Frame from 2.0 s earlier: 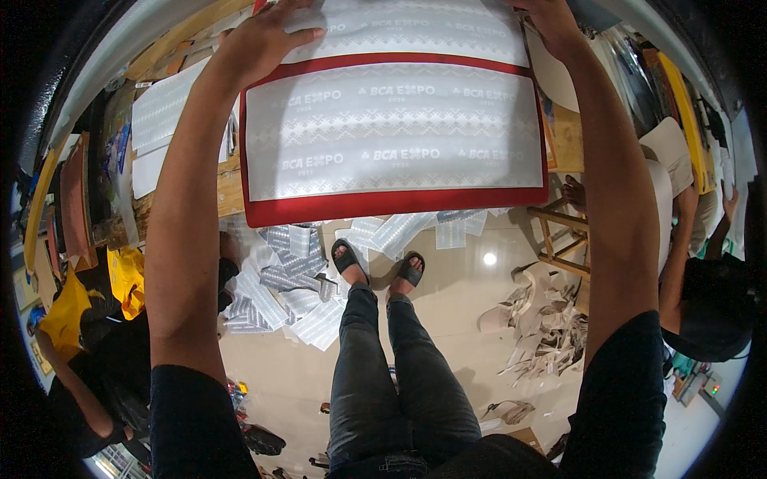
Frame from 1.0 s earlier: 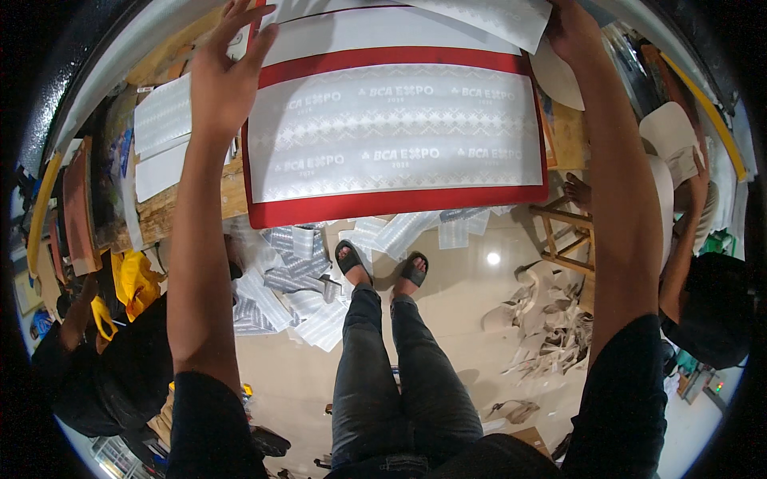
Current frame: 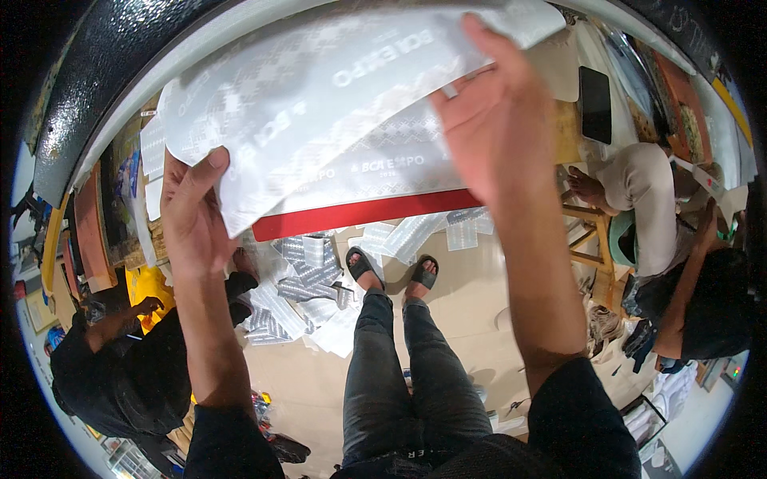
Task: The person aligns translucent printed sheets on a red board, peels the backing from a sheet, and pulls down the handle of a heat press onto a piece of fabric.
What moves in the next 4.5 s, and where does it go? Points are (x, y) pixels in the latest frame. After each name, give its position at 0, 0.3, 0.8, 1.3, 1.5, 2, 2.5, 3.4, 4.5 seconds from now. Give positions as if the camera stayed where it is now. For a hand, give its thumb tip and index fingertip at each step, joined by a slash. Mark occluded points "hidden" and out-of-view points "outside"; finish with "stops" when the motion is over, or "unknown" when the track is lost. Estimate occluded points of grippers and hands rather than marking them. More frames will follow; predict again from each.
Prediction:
translucent printed transfer sheet: (336, 86) (356, 41) (368, 33) (371, 37) (375, 33) (369, 32) (366, 29) (369, 32) (360, 33)
left hand: (227, 149)/(214, 104) (241, 89)/(226, 52) (262, 64)/(249, 35) (265, 60)/(257, 26) (266, 60)/(261, 36) (320, 63)/(322, 31) (289, 60)/(284, 33) (283, 65)/(279, 41) (265, 77)/(270, 49)
right hand: (477, 26)/(461, 15) (512, 12)/(514, 0) (491, 22)/(497, 2) (486, 26)/outside (480, 29)/outside (410, 35)/outside (433, 32)/outside (475, 35)/(470, 12) (485, 37)/(467, 14)

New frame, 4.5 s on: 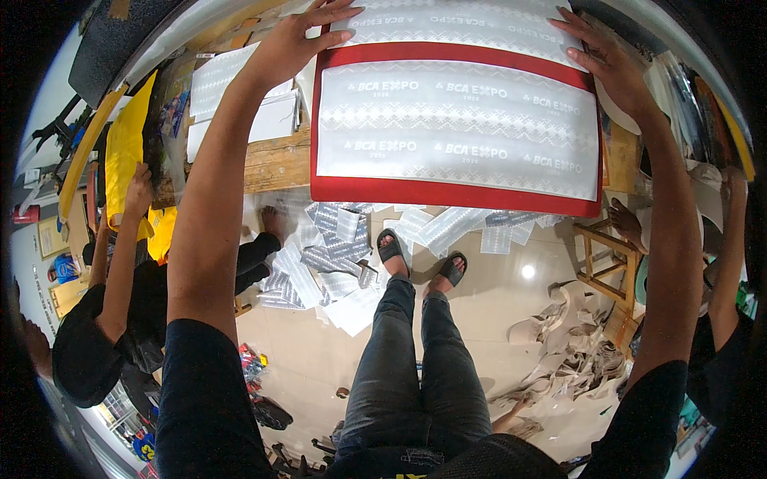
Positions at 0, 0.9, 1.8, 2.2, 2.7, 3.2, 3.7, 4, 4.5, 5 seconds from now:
translucent printed transfer sheet: (455, 17) (453, 18) (463, 18) (463, 19) (459, 17) (458, 18) (458, 21) (462, 19) (472, 16) (475, 17)
left hand: (350, 36)/(358, 9) (349, 35)/(355, 6) (342, 36)/(350, 10) (347, 35)/(355, 8) (347, 34)/(356, 8) (343, 34)/(352, 9) (343, 35)/(355, 7) (341, 35)/(350, 6) (362, 25)/(377, 1) (412, 29)/outside
right hand: (572, 52)/(558, 25) (568, 51)/(561, 23) (571, 54)/(568, 29) (571, 53)/(560, 24) (571, 54)/(567, 28) (572, 52)/(560, 22) (572, 52)/(562, 23) (572, 53)/(562, 25) (573, 60)/(580, 34) (525, 38)/(527, 21)

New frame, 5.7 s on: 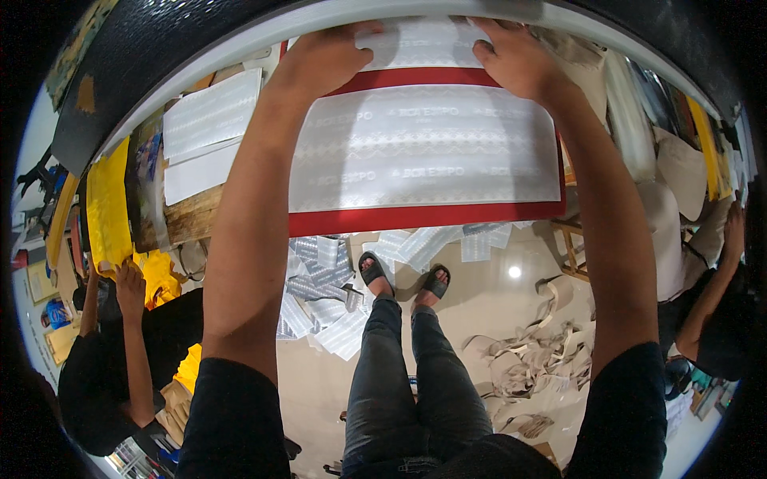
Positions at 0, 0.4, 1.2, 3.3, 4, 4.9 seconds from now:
translucent printed transfer sheet: (423, 38) (427, 35) (424, 54) (205, 78) hidden hidden
black heat press lid with lever handle: (156, 48) (156, 48) (156, 48) outside (427, 62) (429, 131)
left hand: (363, 53)/(378, 28) (365, 55)/(381, 35) (356, 56)/(353, 40) (305, 344)/(305, 343) (253, 233)/(250, 215) (564, 323)/(628, 198)
right hand: (484, 43)/(478, 14) (482, 42)/(473, 14) (495, 55)/(499, 42) unknown

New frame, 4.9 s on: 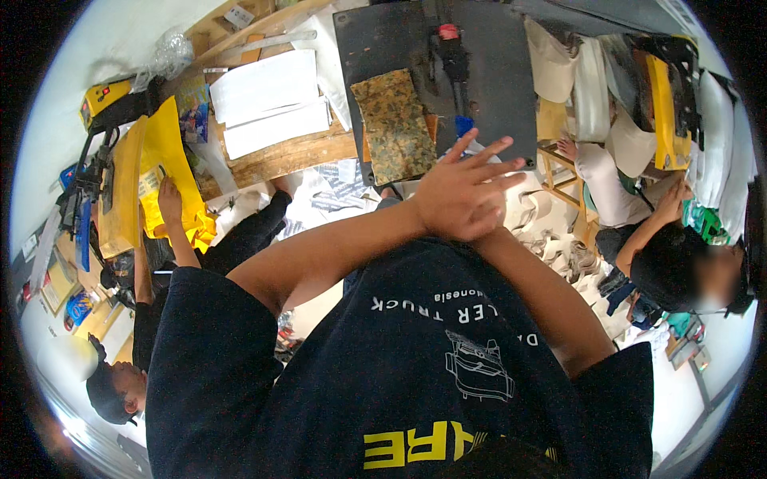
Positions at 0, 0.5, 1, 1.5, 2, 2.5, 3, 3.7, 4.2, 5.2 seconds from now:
black heat press lid with lever handle: (437, 90) (456, 88) (447, 82) (449, 77) (451, 80) (432, 69) (452, 80) (460, 96) (469, 101) (469, 109)
left hand: (499, 211)/(524, 175) (514, 223)/(516, 178) (500, 196)/(515, 152) (479, 179)/(493, 140) (488, 172)/(493, 138) (476, 160)/(480, 133) (483, 161)/(484, 135) (475, 166)/(485, 129) (480, 165)/(489, 133) (482, 173)/(491, 145)
right hand: (454, 193)/(468, 180) (445, 185)/(457, 174) (444, 188)/(453, 180) (421, 186)/(428, 178) (534, 217)/(537, 208) (469, 274)/(464, 277) (485, 256)/(481, 259) (441, 265)/(430, 273) (435, 252)/(434, 253) (436, 246)/(438, 247)

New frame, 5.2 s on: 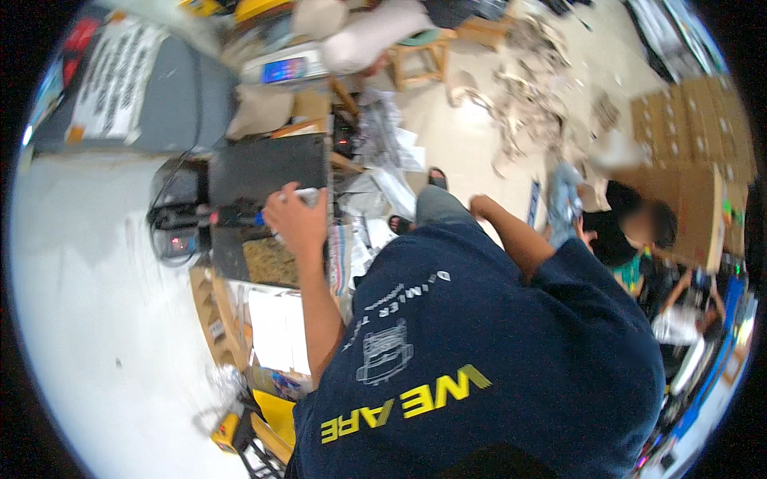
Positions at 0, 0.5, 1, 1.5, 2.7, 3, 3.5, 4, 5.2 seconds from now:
black heat press lid with lever handle: (266, 206) (258, 218) (248, 230) stops
left hand: (322, 193)/(295, 186) (326, 188)/(298, 184) (312, 186)/(291, 178) (287, 203)/(279, 198) (280, 228)/(251, 241) stops
right hand: (472, 215)/(475, 213) (480, 204)/(478, 201) (288, 206)/(273, 187) (278, 218)/(267, 199) (294, 219)/(299, 211) (304, 224)/(311, 211) stops

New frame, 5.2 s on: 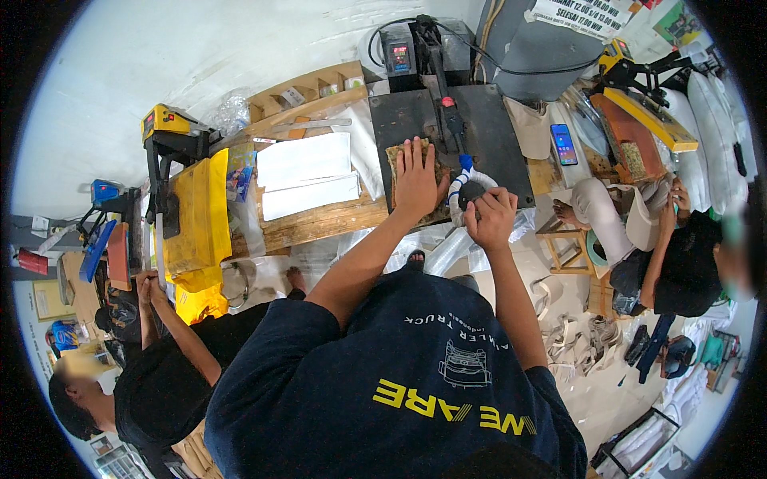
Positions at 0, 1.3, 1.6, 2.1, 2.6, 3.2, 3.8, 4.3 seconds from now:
black heat press lid with lever handle: (449, 148) (446, 146) (447, 151) (471, 167) (467, 161) (471, 166) (473, 175) (473, 167)
right hand: (471, 204)/(478, 207) (459, 202)/(475, 203) (456, 206)/(480, 206) (439, 216)/(458, 222) (429, 197)/(442, 193) (429, 200)/(442, 196) (427, 197)/(442, 194) (434, 201)/(446, 200)

